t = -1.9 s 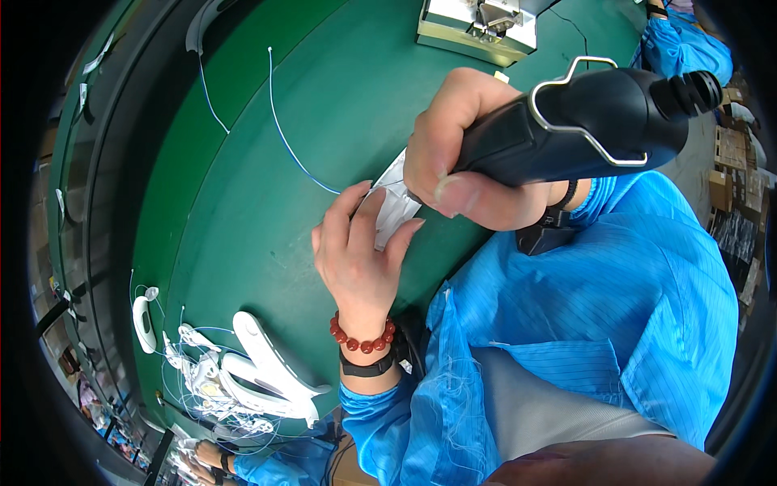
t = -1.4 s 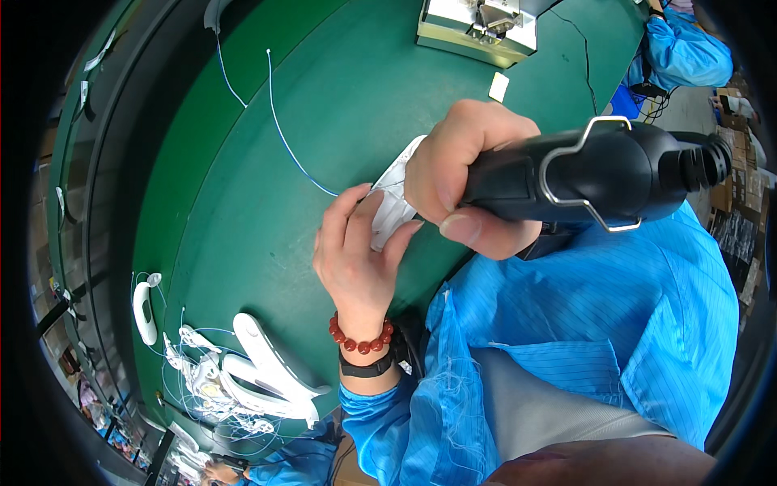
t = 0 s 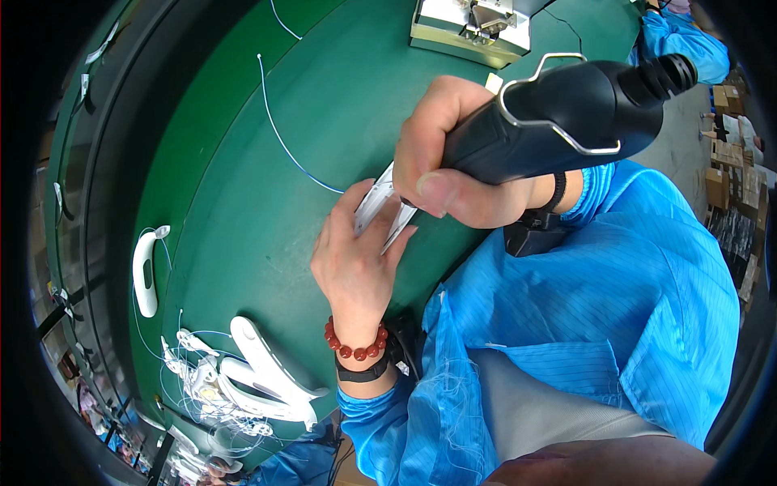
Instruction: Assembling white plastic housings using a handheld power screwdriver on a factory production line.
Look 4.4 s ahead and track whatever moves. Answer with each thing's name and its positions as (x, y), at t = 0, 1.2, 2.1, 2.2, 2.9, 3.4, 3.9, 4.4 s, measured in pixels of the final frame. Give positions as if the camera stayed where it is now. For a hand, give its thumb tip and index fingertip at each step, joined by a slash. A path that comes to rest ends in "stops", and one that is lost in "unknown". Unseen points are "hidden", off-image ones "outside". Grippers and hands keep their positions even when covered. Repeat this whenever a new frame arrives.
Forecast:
black power screwdriver: (552, 122) (575, 172) (414, 77) (416, 84) (553, 21) outside outside (588, 3)
white plastic housing with wire: (382, 207) (392, 201) outside outside stops
white plastic housing with wire: (143, 270) (143, 270) (143, 270) (143, 270) (430, 90) (527, 137) (484, 144) (473, 178)
left hand: (402, 231)/(390, 201) (392, 228)/(378, 197) (242, 66)/(227, 45) (214, 86)/(193, 68) (351, 202)/(326, 183) (384, 213)/(410, 166) (439, 227)/(439, 212) (442, 208)/(422, 179)
right hand: (423, 185)/(427, 152) (433, 242)/(438, 194) (381, 78)/(386, 85) (382, 84)/(388, 94) (521, 17)/(507, 21) outside outside outside

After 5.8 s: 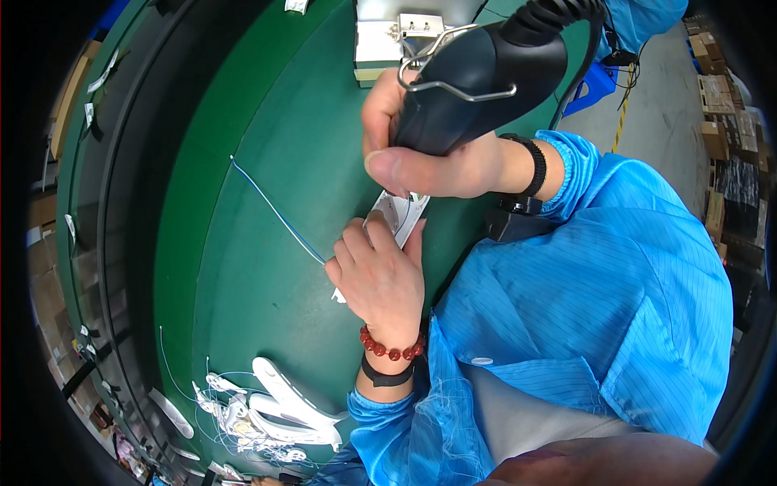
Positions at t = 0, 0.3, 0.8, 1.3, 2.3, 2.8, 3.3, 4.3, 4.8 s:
black power screwdriver: (467, 91) (451, 86) (409, 116) (403, 116) (544, 20) (468, 2) (473, 2) (443, 47) (465, 158)
white plastic housing with wire: (391, 222) (387, 219) (378, 233) (374, 234) (368, 240) (371, 250) (375, 251) (372, 259) (371, 258)
left hand: (415, 223)/(374, 218) (413, 220)/(370, 215) (407, 236)/(368, 228) (401, 234)/(356, 215) (392, 247)/(355, 219) (393, 253)/(356, 228) (396, 255)/(359, 229) (399, 258)/(354, 236) (399, 251)/(348, 231)
right hand: (369, 171)/(380, 148) (362, 166)/(370, 145) (348, 180)/(353, 159) (342, 183)/(352, 168) (466, 9)/(461, 13) (383, 17)/(397, 18) (389, 17)/(403, 17) (364, 81)/(386, 87) (379, 234)/(386, 209)

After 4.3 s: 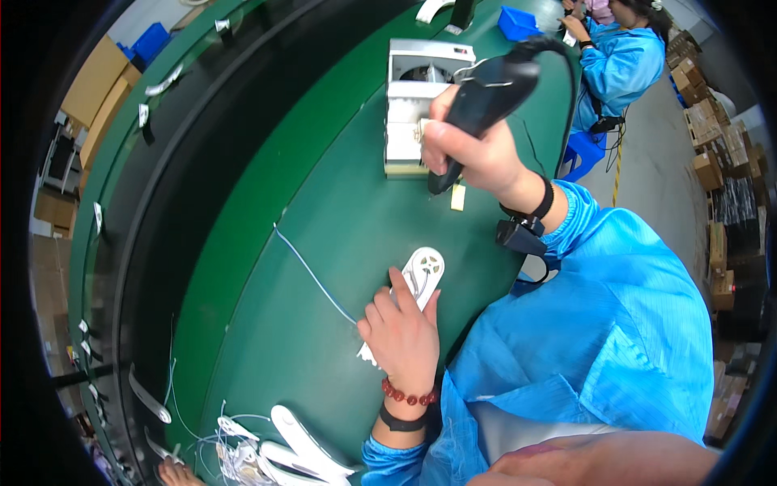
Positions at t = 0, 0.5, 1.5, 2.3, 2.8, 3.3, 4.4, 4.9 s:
black power screwdriver: (480, 109) (498, 183) (518, 218) (492, 86) (474, 84) (496, 158) (487, 247) (491, 245)
white plastic housing with wire: (413, 286) (414, 284) (412, 282) (407, 283) (408, 285) (407, 294) (393, 317) (395, 315)
left hand: (431, 296)/(392, 272) (431, 289)/(388, 267) (429, 295)/(390, 269) (415, 308)/(376, 280) (419, 306)/(376, 282) (418, 309)/(376, 286) (398, 319)/(389, 317) (420, 323)/(397, 321)
right hand: (427, 130)/(440, 137) (435, 242)/(438, 226) (441, 272)/(447, 251) (442, 97)/(449, 92) (428, 90)/(438, 90) (438, 178)/(444, 186) (412, 316)/(408, 290) (408, 313)/(410, 289)

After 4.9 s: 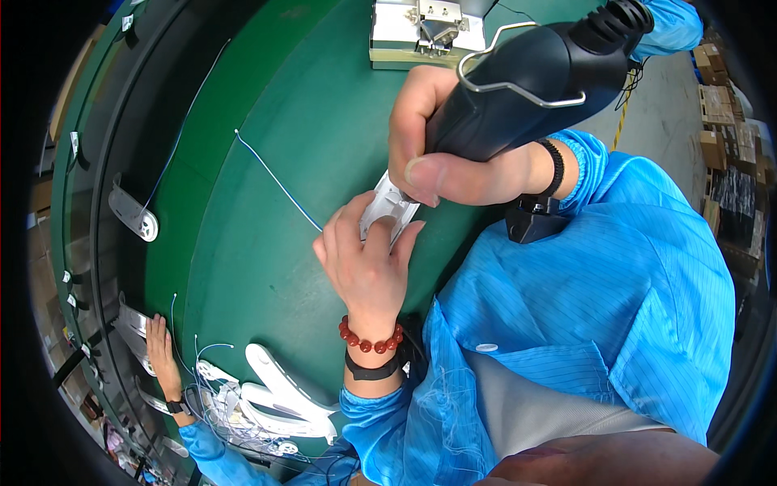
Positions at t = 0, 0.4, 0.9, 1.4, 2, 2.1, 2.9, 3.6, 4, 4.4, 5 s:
black power screwdriver: (516, 91) (501, 96) (513, 150) (457, 146) (406, 130) (404, 130) (373, 158) (370, 152) (542, 49) (435, 38) (355, 99)
white plastic housing with wire: (386, 214) (383, 216) (375, 223) (367, 239) (152, 239) (153, 233) (164, 216) (175, 199) stops
white plastic housing with wire: (134, 326) (134, 326) (134, 326) (134, 326) (134, 326) (134, 326) (134, 326) (112, 282) (255, 422) (391, 343) (328, 337)
left hand: (415, 226)/(388, 221) (411, 227)/(385, 225) (404, 231)/(379, 229) (388, 247)/(358, 231) (175, 234)/(158, 247) (179, 226)/(160, 239) (167, 160)/(157, 134) (129, 286)/(126, 287) (218, 443)/(201, 419) (397, 340)/(388, 307) (346, 348)/(305, 324)
right hand: (408, 174)/(411, 146) (395, 184)/(396, 153) (391, 227)/(396, 194) (384, 222)/(381, 189) (364, 154)/(366, 149) (362, 159)/(364, 153) (334, 209)/(347, 201) (330, 205)/(341, 197) (477, 47)/(474, 56) (350, 66)/(373, 82) (274, 146)/(300, 152)

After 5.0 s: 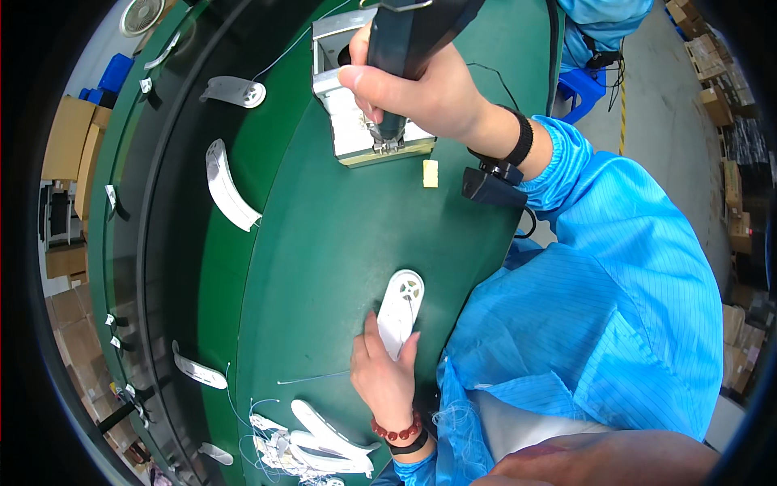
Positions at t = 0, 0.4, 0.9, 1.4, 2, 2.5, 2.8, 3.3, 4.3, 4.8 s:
black power screwdriver: (410, 43) (382, 77) (340, 110) (338, 103) (353, 193) (343, 219) (338, 215) (335, 211) (334, 208) (346, 116)
white plastic housing with wire: (397, 316) (374, 295) (357, 308) (359, 304) (360, 301) (361, 304) (360, 303) stops
left hand: (414, 337)/(368, 315) (393, 308)/(350, 290) (379, 317)/(335, 301) (379, 316)/(336, 299) stops
right hand: (344, 86)/(366, 94) (316, 129)/(340, 130) (288, 163)/(308, 161) (284, 156)/(307, 160) (318, 240)/(335, 234) (308, 273)/(311, 260) (304, 267)/(308, 254) (303, 258)/(309, 248) (301, 262)/(308, 251) (313, 109)/(326, 105)

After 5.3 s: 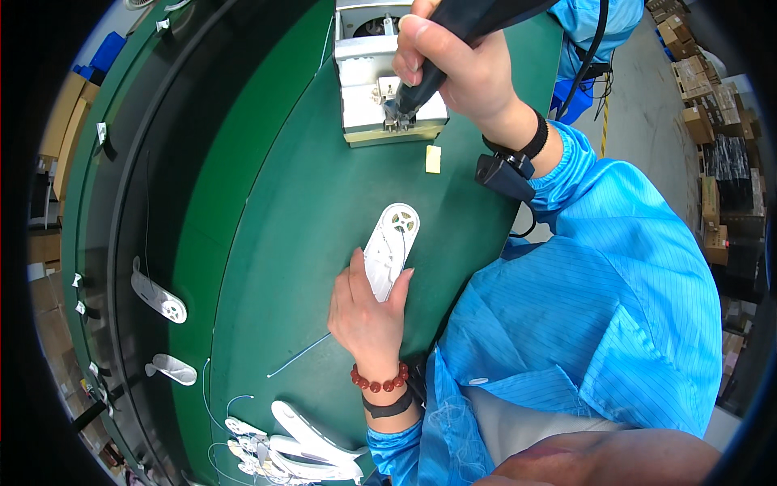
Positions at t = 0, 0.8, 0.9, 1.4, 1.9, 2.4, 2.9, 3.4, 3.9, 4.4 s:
black power screwdriver: (455, 30) (447, 94) (453, 99) (425, 110) (434, 118) (396, 48) (379, 57) (356, 77) (366, 103) (351, 117)
white plastic housing with wire: (387, 253) (383, 245) (382, 242) (374, 240) (366, 235) (367, 239) (368, 236) (363, 235) (351, 240) (343, 239)
left hand: (405, 271)/(357, 252) (400, 263)/(355, 245) (399, 261)/(353, 243) (393, 256)/(347, 235) (386, 250)/(339, 231) (384, 256)/(336, 238) (386, 253)/(340, 237) (379, 253)/(336, 236) (372, 244)/(330, 231) (363, 239)/(322, 227)
right hand: (405, 26)/(411, 36) (390, 134)/(396, 128) (394, 154)/(398, 144) (376, 167)/(382, 156) (371, 181)/(378, 164) (362, 39)/(372, 44) (350, 54)/(357, 60) (329, 74)/(342, 83) (325, 160)/(327, 152) (311, 178)/(316, 169)

